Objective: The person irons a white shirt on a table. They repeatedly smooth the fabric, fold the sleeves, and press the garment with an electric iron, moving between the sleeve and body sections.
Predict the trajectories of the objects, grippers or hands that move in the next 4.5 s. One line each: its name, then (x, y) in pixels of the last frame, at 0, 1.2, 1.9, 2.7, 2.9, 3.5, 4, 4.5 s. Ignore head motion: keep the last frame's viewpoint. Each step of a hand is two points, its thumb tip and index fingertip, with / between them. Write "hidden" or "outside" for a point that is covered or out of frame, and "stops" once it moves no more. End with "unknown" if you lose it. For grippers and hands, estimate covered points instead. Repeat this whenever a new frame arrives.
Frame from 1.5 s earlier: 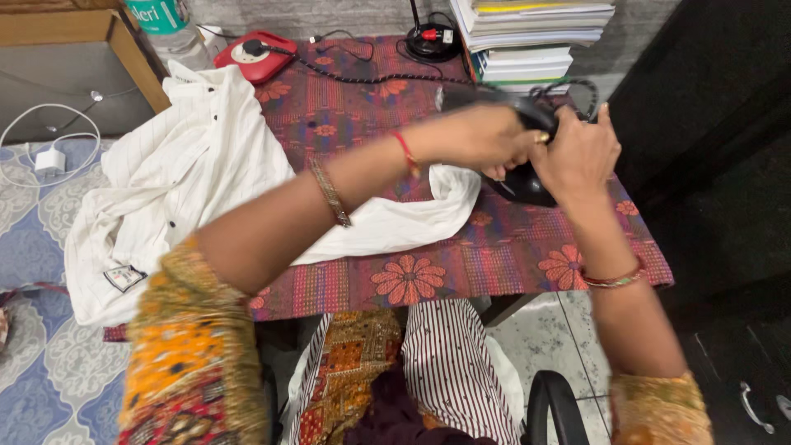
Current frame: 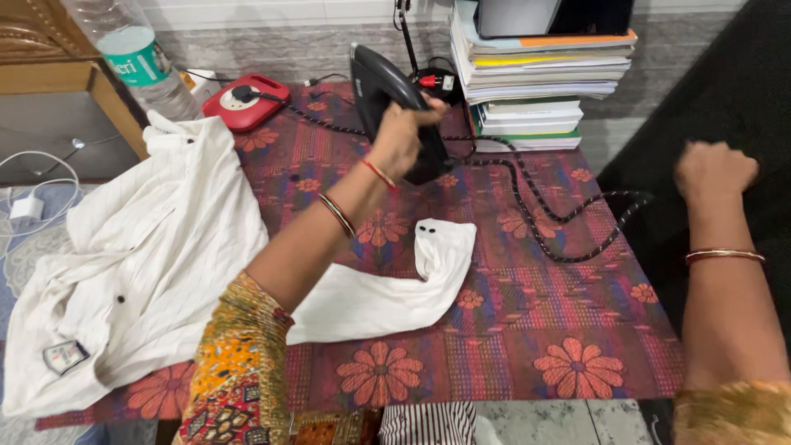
black electric iron: (395, 114) (494, 144) (460, 161) stops
white pinstriped shirt: (185, 266) (185, 266) (193, 271) (187, 267) (154, 274) (185, 235) (157, 172) (213, 251)
left hand: (435, 115)/(432, 102) (538, 182)/(515, 165) (250, 255)/(253, 235) (254, 306)/(248, 290) (202, 279)/(204, 272) (99, 246)/(102, 228) (30, 159)/(45, 148) (225, 310)/(236, 282)
right hand: (690, 146)/(696, 159) (511, 231)/(515, 224) (466, 232)/(472, 228) (572, 243)/(577, 251) (608, 222)/(601, 238) (595, 212)/(601, 213) (601, 166)/(613, 172) (595, 275)/(596, 265)

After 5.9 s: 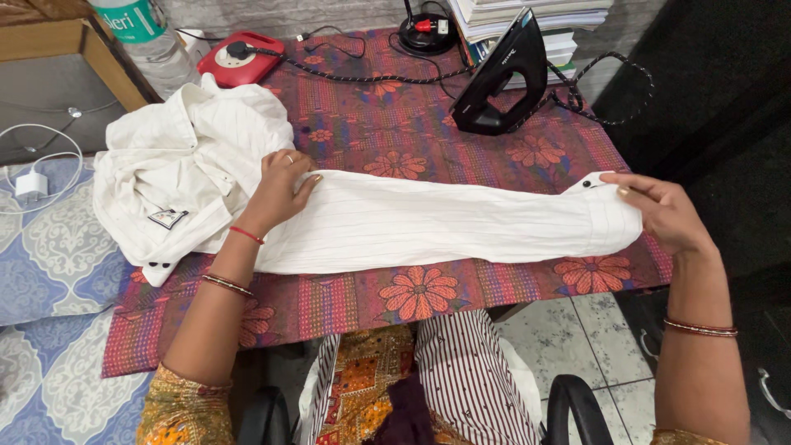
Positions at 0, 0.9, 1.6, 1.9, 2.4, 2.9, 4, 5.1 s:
white pinstriped shirt: (297, 204) (276, 191) (276, 191) (274, 191) (277, 194) (280, 199) stops
left hand: (317, 179)/(313, 174) (359, 212)/(365, 188) (369, 215)/(368, 184) (367, 212)/(369, 185) (377, 222)/(375, 183) (421, 233)/(407, 188) (462, 253)/(458, 249) (313, 278)/(315, 264)
right hand: (619, 195)/(607, 182) (594, 198)/(606, 206) (593, 205)/(591, 209) (623, 204)/(617, 200) (618, 227)/(627, 210) (494, 221)/(532, 191) (506, 203)/(513, 202) (460, 227)/(462, 205)

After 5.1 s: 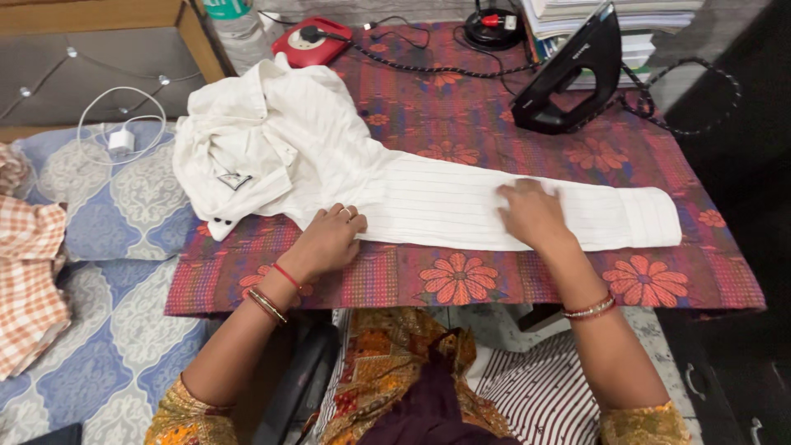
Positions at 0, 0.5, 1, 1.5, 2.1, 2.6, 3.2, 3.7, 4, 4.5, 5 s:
black electric iron: (572, 77) (572, 77) (572, 77) (572, 77) (572, 77) (572, 77) (554, 201) (422, 181) (541, 194) (417, 178) (387, 212)
white pinstriped shirt: (340, 167) (326, 167) (331, 168) (331, 170) (320, 167) stops
left hand: (357, 241)/(360, 229) (336, 246)/(339, 240) (319, 239)/(319, 226) (317, 249)/(315, 239) (430, 194)/(429, 159) (434, 219)/(422, 166) (376, 178)/(383, 146) (359, 163)/(357, 152) (364, 172)/(362, 156) (348, 167)/(345, 152) (317, 244)/(314, 238)
right hand: (500, 212)/(504, 192) (443, 252)/(440, 229) (415, 239)/(420, 229) (419, 237)/(422, 232) (447, 207)/(466, 172) (570, 92)/(623, 56) (527, 202)/(554, 167) (394, 180)/(418, 152) (493, 194)/(531, 165) (385, 185)/(413, 155) (360, 230)/(390, 194)

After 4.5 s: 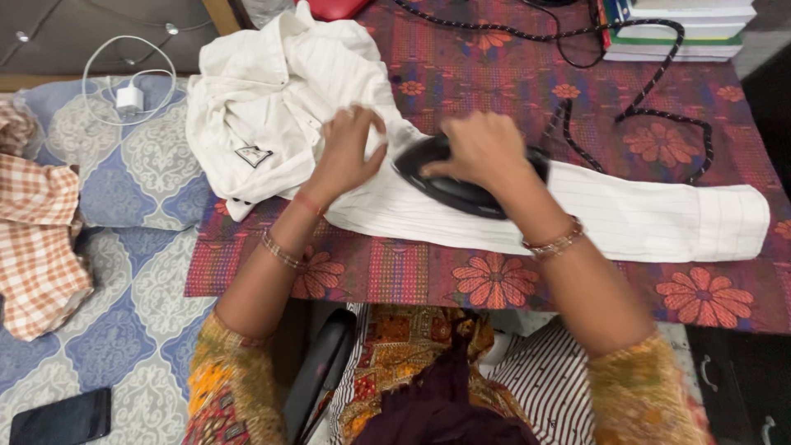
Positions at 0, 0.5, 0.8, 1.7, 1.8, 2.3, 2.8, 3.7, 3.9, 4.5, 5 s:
black electric iron: (467, 177) (432, 217) (504, 225) (443, 230) (439, 229) (438, 243) (637, 233) (480, 205) (453, 184) (544, 233) (619, 216)
white pinstriped shirt: (352, 148) (352, 148) (352, 148) (352, 148) (352, 148) (352, 148) (352, 148) (352, 148) (352, 148) (365, 152) (371, 156)
left hand: (383, 155)/(381, 138) (349, 243)/(346, 236) (349, 240)/(348, 234) (342, 262)/(344, 247) (341, 263)/(341, 250) (415, 159)/(444, 162) (472, 224)/(480, 179) (482, 233)/(459, 188) (473, 199)/(427, 161) (583, 241)/(545, 206) (670, 217)/(625, 193)
right hand: (426, 180)/(459, 144) (397, 231)/(431, 191) (459, 240)/(499, 203) (400, 244)/(434, 204) (397, 245)/(429, 204) (386, 244)/(422, 214) (570, 234)/(620, 200) (671, 201)/(730, 176) (683, 195)/(739, 173) (695, 183)/(716, 193) (721, 202)/(735, 204)

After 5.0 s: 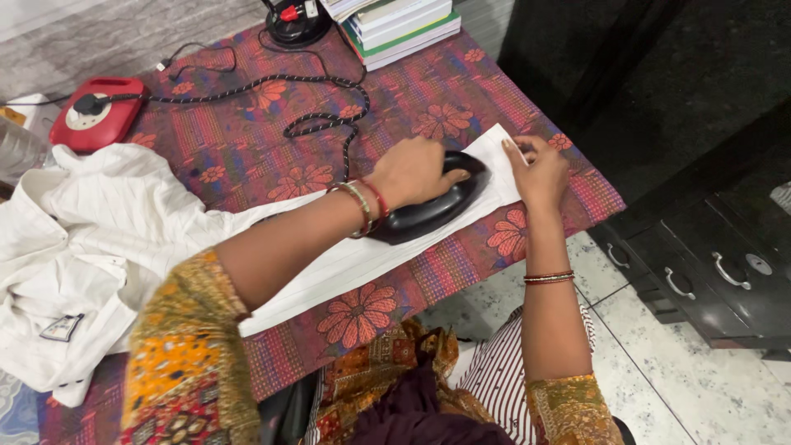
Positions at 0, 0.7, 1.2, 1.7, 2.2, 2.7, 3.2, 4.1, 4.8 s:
black electric iron: (426, 198) (432, 213) (401, 193) (410, 191) (415, 210) (485, 180) (397, 202) (347, 241) (377, 193)
left hand: (463, 180)/(427, 174) (465, 200)/(428, 186) (436, 171)/(399, 167) (444, 172)/(408, 166) (452, 194)/(416, 179) (530, 162)/(497, 147) (438, 188)/(409, 169) (261, 195)/(265, 210) (265, 197)/(279, 184)
right hand: (506, 145)/(518, 141) (517, 156)/(520, 143) (502, 169)/(494, 147) (515, 166)/(506, 145) (555, 152)/(550, 143) (605, 155)/(598, 148) (587, 148)/(585, 151) (376, 237)/(348, 237) (342, 208)/(365, 163)

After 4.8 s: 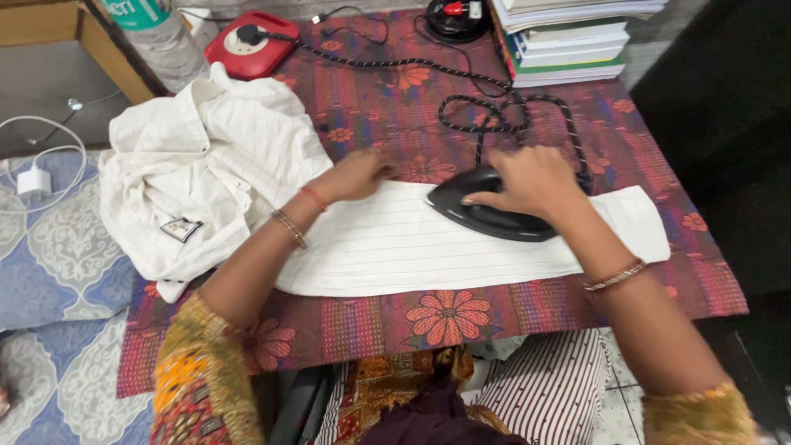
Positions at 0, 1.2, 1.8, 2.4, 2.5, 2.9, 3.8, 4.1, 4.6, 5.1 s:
black electric iron: (504, 204) (378, 201) (347, 238) (460, 253) (505, 247) (391, 276) (417, 205) (478, 212) (411, 222) (454, 240)
left hand: (389, 171)/(404, 164) (318, 172)/(320, 165) (321, 169)/(329, 166) (367, 216)/(376, 193) (375, 233)/(378, 200) (326, 176)/(360, 172) (358, 202)/(344, 166) (331, 184)/(334, 157) (291, 161)/(313, 149) (348, 206)/(361, 183)
right hand: (466, 206)/(501, 171) (345, 243)/(365, 196) (324, 274)/(353, 222) (410, 272)/(456, 237) (456, 257)/(504, 225) (329, 285)/(388, 254) (363, 194)/(417, 184) (418, 195)/(473, 178) (352, 235)/(404, 201) (392, 230)/(450, 216)

